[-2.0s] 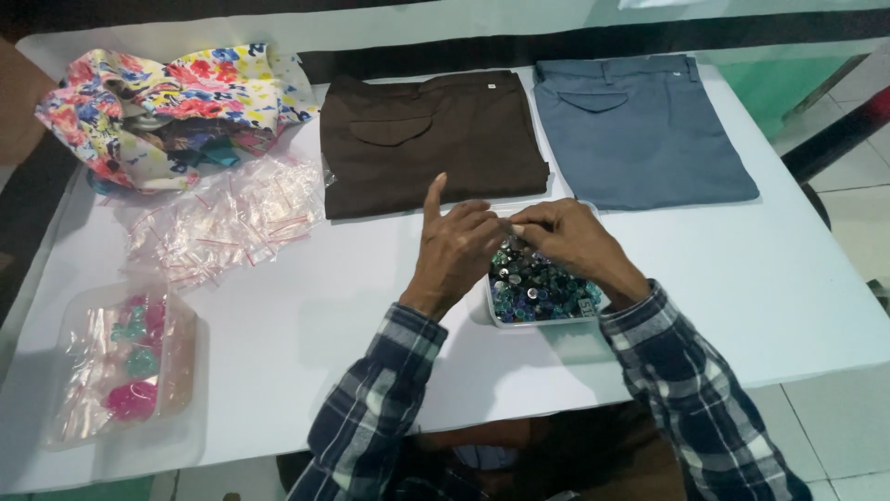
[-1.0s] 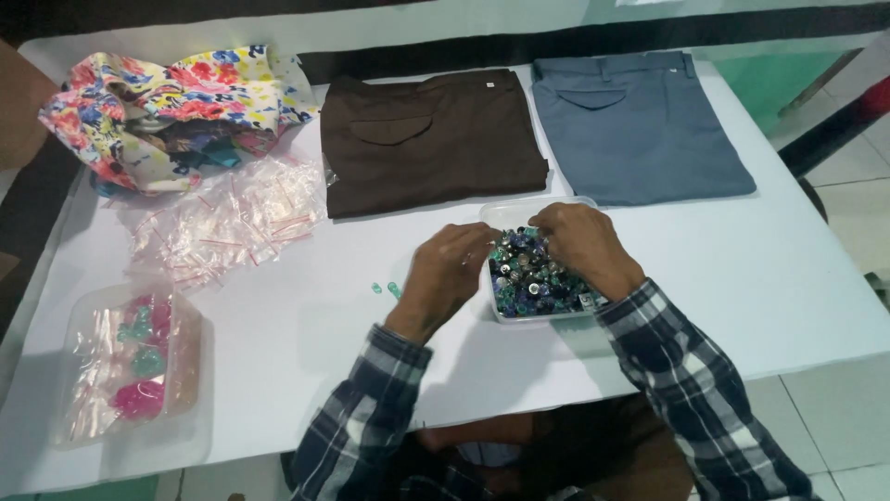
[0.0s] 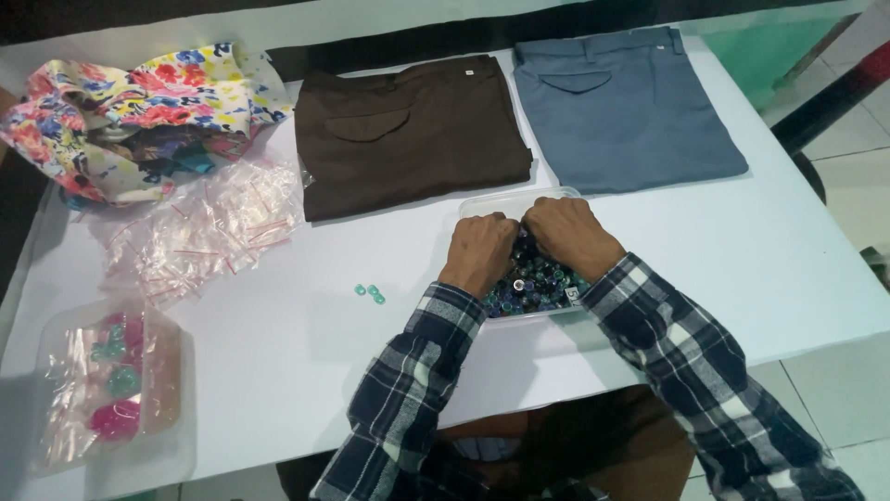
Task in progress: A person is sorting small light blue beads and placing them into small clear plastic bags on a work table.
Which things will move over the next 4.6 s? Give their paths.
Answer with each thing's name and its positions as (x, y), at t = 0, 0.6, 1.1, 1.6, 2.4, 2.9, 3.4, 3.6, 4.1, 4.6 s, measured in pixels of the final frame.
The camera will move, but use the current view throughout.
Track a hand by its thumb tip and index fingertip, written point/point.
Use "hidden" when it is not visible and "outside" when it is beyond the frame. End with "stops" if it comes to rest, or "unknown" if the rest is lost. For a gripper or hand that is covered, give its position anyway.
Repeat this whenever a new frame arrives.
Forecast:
left hand: (498, 243)/(508, 235) (501, 226)/(514, 216) (502, 223)/(516, 212) (506, 222)/(517, 221) (504, 239)/(515, 222) (516, 232)/(522, 225) (505, 217)/(514, 208) (503, 215)/(514, 203) (502, 219)/(510, 213) (500, 221)/(509, 215)
right hand: (543, 232)/(547, 224) (542, 227)/(534, 227) (536, 264)/(528, 264) (544, 226)/(533, 219) (533, 224)/(527, 220) (529, 224)/(522, 225) (527, 235)/(520, 235) (541, 228)/(526, 223) (542, 235)/(530, 224) (520, 248)/(529, 243)

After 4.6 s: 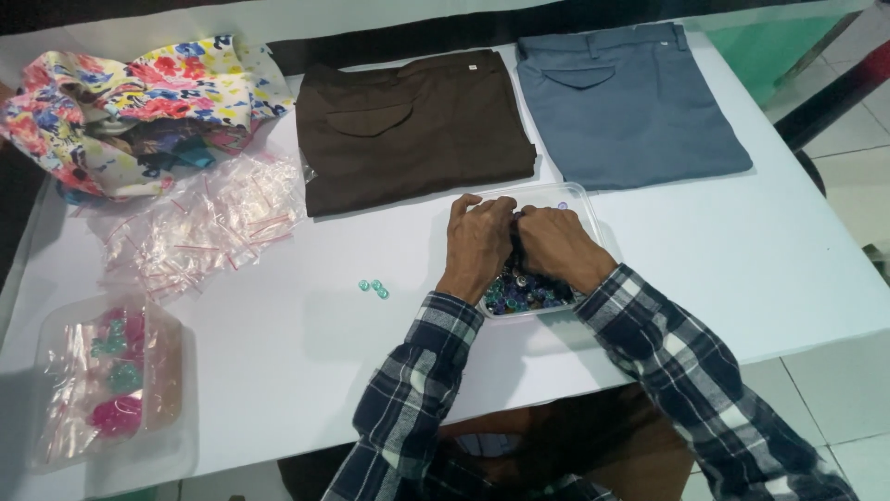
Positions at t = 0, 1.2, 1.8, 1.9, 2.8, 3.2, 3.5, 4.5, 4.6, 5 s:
left hand: (504, 217)/(513, 211) (533, 221)/(534, 211) (379, 333)/(382, 323) (374, 338)/(377, 333) (369, 304)/(356, 282) (448, 286)/(453, 282) (487, 278)/(496, 275) (499, 245)/(505, 250) (489, 237)/(498, 241) (493, 250)/(500, 233)
right hand: (524, 245)/(533, 239) (537, 212)/(531, 212) (387, 334)/(383, 320) (383, 338)/(380, 325) (379, 301)/(382, 282) (502, 280)/(488, 275) (515, 296)/(499, 299) (537, 244)/(534, 241) (528, 244)/(524, 240) (484, 282)/(507, 272)

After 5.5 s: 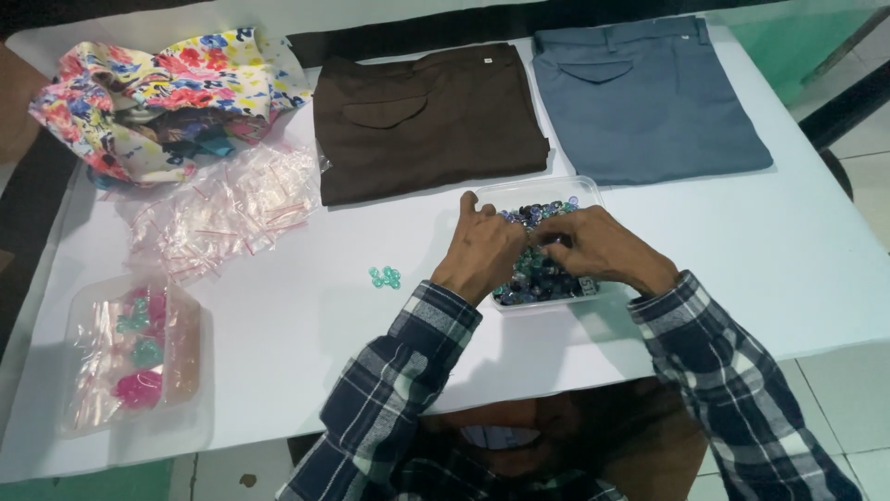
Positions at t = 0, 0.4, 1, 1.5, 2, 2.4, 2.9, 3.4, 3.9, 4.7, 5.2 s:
left hand: (506, 259)/(507, 258) (520, 261)/(519, 272) (533, 269)/(533, 272) (530, 254)/(535, 257) (528, 274)/(534, 270) (526, 257)/(535, 255) (539, 249)/(550, 242) (408, 329)/(402, 318) (378, 304)/(374, 290) (380, 303)/(361, 268) (372, 304)/(364, 272)
right hand: (544, 248)/(533, 241) (551, 245)/(540, 233) (546, 250)/(537, 237) (555, 252)/(543, 235) (561, 252)/(547, 237) (561, 252)/(542, 222) (564, 255)/(549, 221) (432, 342)/(431, 328) (383, 300)/(389, 284) (381, 305)/(385, 262) (376, 302)/(377, 260)

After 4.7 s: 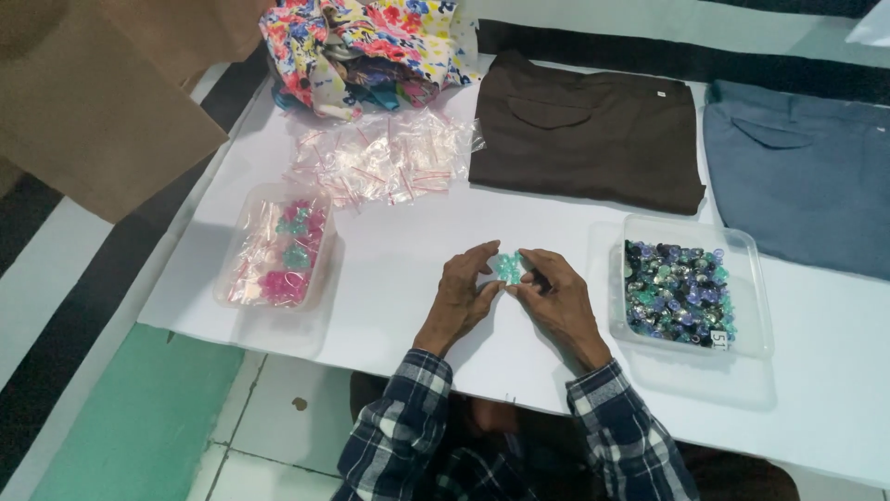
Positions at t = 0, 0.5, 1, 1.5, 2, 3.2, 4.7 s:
small clear zip bag: hidden hidden hidden hidden (442, 183) (467, 183) (544, 272)
left hand: (503, 285)/(498, 246) (498, 283)/(501, 251) (429, 235)/(432, 211) (424, 237)/(406, 194) (411, 228)/(394, 177) (442, 212)/(398, 177) (535, 277)/(535, 251)
right hand: (510, 286)/(523, 248) (506, 281)/(516, 244) (468, 241)/(464, 224) (430, 204)/(422, 194) (442, 198)/(438, 195) (498, 179)/(499, 173) (564, 296)/(543, 287)

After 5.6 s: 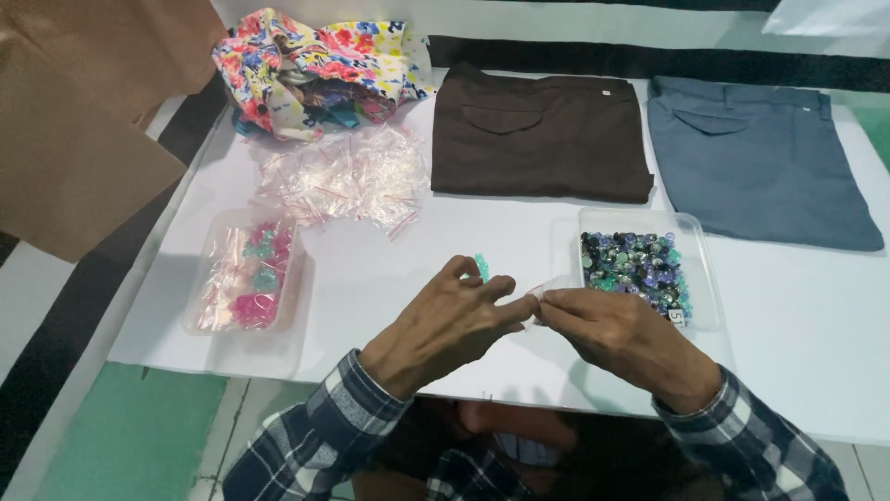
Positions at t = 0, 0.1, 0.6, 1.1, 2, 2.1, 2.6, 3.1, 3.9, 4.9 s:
small clear zip bag: (541, 299) (536, 299) (519, 345) (518, 351) (518, 365) (519, 361) (518, 371) (477, 353) (453, 288) (457, 276)
left hand: (521, 323)/(529, 313) (502, 331)/(519, 319) (516, 393)/(523, 354) (536, 430)/(531, 353) (519, 399)/(516, 377) (509, 392)/(507, 358) (506, 382)/(508, 365) (457, 347)/(464, 337) (444, 283)/(449, 272) (453, 269)/(455, 261)
right hand: (551, 314)/(530, 311) (548, 332)/(531, 324) (545, 365)/(527, 353) (560, 379)/(531, 356) (540, 386)/(539, 388) (548, 383)/(541, 385) (541, 386)/(513, 370) (504, 352)/(479, 329) (490, 273)/(490, 255) (482, 254)/(486, 236)

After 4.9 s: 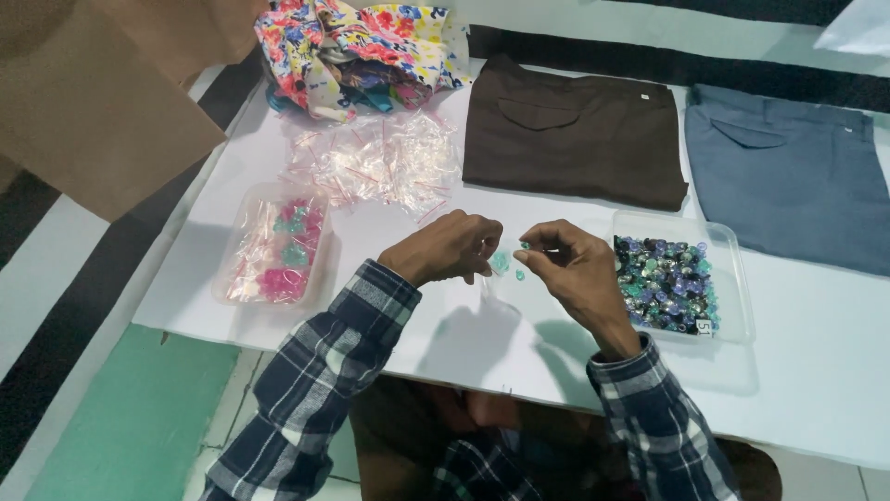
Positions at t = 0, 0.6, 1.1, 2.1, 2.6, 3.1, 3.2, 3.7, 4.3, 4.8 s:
small clear zip bag: (489, 278) (493, 276) (477, 264) (497, 272) (492, 270) (488, 270) (487, 268) (478, 266) (486, 270) (471, 266)
bunch of light blue beads: (502, 263) (502, 263) (504, 263) (507, 254) (494, 281) (487, 283) (486, 282) (474, 279) (483, 282) (467, 279)
left hand: (486, 272)/(489, 263) (493, 272)/(493, 261) (467, 266)/(471, 255) (489, 268)/(493, 256) (491, 269)/(494, 258) (484, 269)/(488, 258) (482, 267)/(485, 259) (470, 265)/(476, 255) (485, 272)/(485, 260) (464, 268)/(466, 257)
right hand: (519, 258)/(523, 241) (510, 259)/(499, 254) (502, 273)/(511, 245) (517, 253)/(508, 241) (498, 244)/(501, 228) (501, 253)/(495, 241) (501, 250)/(497, 235) (509, 300)/(505, 289) (499, 261)/(498, 233) (501, 265)/(496, 254)

